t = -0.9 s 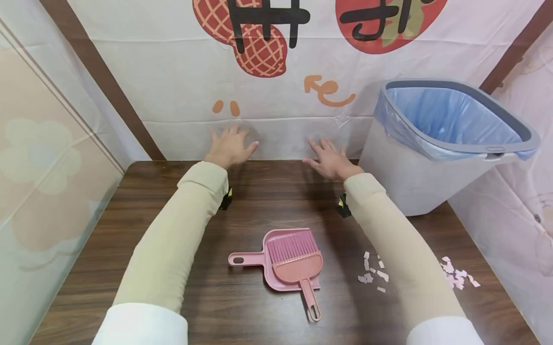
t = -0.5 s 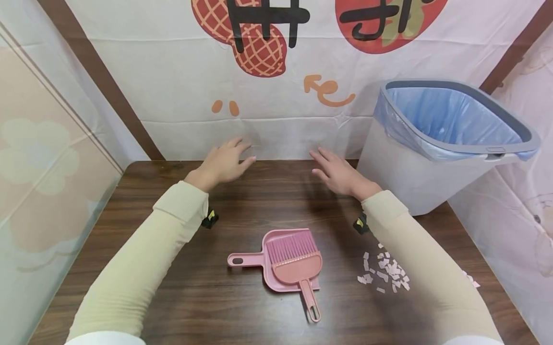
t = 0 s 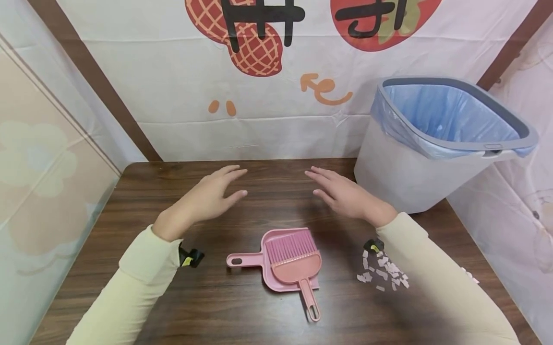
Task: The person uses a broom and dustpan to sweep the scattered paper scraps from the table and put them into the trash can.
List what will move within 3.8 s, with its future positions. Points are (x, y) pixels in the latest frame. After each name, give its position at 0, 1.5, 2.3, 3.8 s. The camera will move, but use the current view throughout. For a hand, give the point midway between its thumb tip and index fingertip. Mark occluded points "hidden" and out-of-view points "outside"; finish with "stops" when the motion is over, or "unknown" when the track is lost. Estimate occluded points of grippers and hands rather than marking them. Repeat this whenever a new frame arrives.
pink hand broom: (296, 262) (296, 262) (295, 263) (296, 250)
left hand: (235, 181) (249, 255) stops
right hand: (298, 182) (292, 299) (291, 305) (292, 269)

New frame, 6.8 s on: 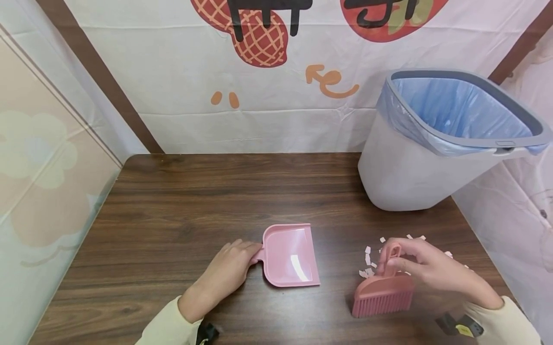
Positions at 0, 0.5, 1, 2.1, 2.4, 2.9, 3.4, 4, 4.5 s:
pink hand broom: (385, 288) (379, 284) (374, 266) (364, 224) (367, 220) (372, 233) (382, 226) (396, 245) (381, 246)
right hand: (374, 264) (368, 259) (365, 243) (368, 220) (371, 220) (376, 229) (386, 216) (391, 228) (376, 229)

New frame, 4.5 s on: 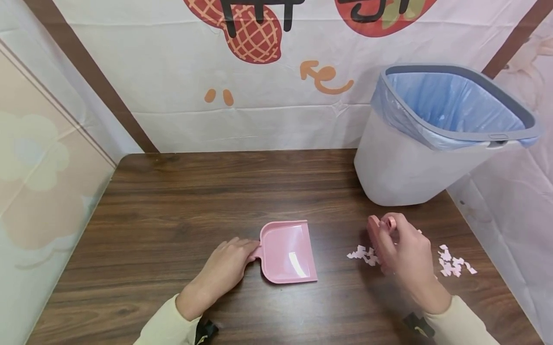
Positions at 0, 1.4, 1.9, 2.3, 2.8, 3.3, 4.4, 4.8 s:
pink hand broom: (378, 240) (353, 227) (358, 236) (366, 255) (366, 260) (366, 238) (374, 241) (365, 242)
bunch of paper scraps: (363, 255) (355, 252) (356, 256) (349, 251) (350, 250) stops
right hand: (372, 223) (353, 226) (361, 229) (367, 242) (362, 244) (369, 223) (363, 225) (357, 224)

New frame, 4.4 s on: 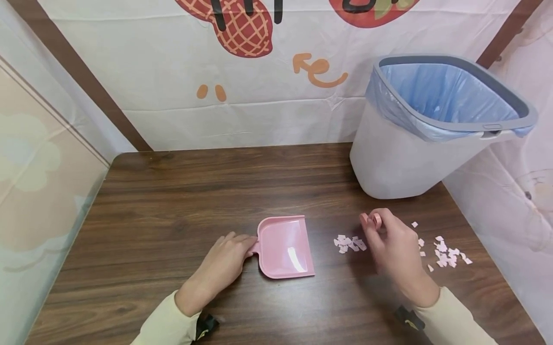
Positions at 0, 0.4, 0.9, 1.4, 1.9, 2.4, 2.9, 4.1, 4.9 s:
pink hand broom: (369, 235) (360, 236) (353, 240) (336, 239) (318, 240) (313, 240) (327, 232) (321, 234) (367, 238)
bunch of paper scraps: (349, 244) (348, 244) (342, 242) (326, 243) (308, 244) (290, 249) stops
right hand: (358, 220) (352, 219) (344, 217) (326, 215) (307, 213) (308, 210) (322, 204) (321, 209) (373, 213)

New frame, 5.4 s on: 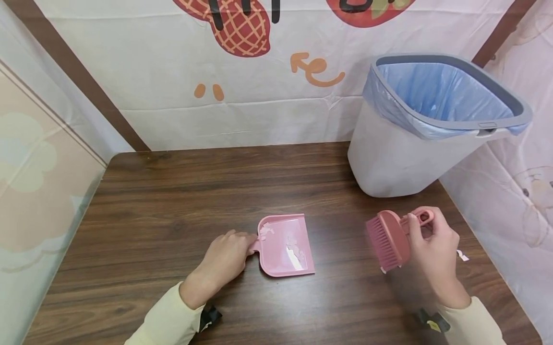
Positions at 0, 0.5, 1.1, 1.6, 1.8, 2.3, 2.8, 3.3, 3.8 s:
pink dustpan: (283, 245) (282, 245) (284, 247) (286, 240) (289, 229) (287, 191) (291, 146) (309, 99) (348, 64)
pink hand broom: (391, 238) (410, 240) stops
bunch of paper scraps: (289, 248) (289, 248) (290, 247) (291, 239) (294, 229) (293, 190) (299, 148) (318, 101) (358, 67)
left hand: (241, 248) (241, 248) (246, 245) (247, 237) (248, 226) (244, 187) (246, 144) (260, 98) (293, 65)
right hand: (402, 214) (422, 217) stops

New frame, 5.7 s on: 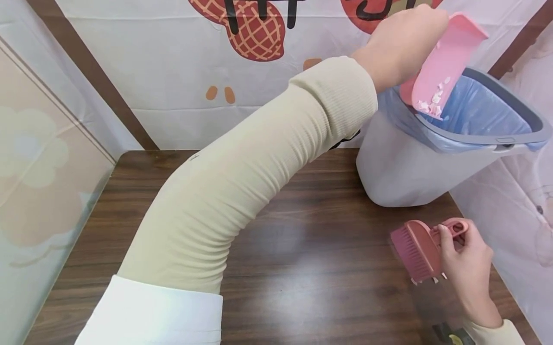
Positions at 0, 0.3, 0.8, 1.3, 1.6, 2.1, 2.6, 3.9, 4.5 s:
pink dustpan: (441, 69) (475, 77) (480, 84) (482, 82) (493, 66) (493, 44) (456, 50) (351, 123) (307, 162)
left hand: (423, 45) (446, 66) (452, 60) (452, 56) (453, 40) (442, 22) (399, 37) (298, 120) (255, 158)

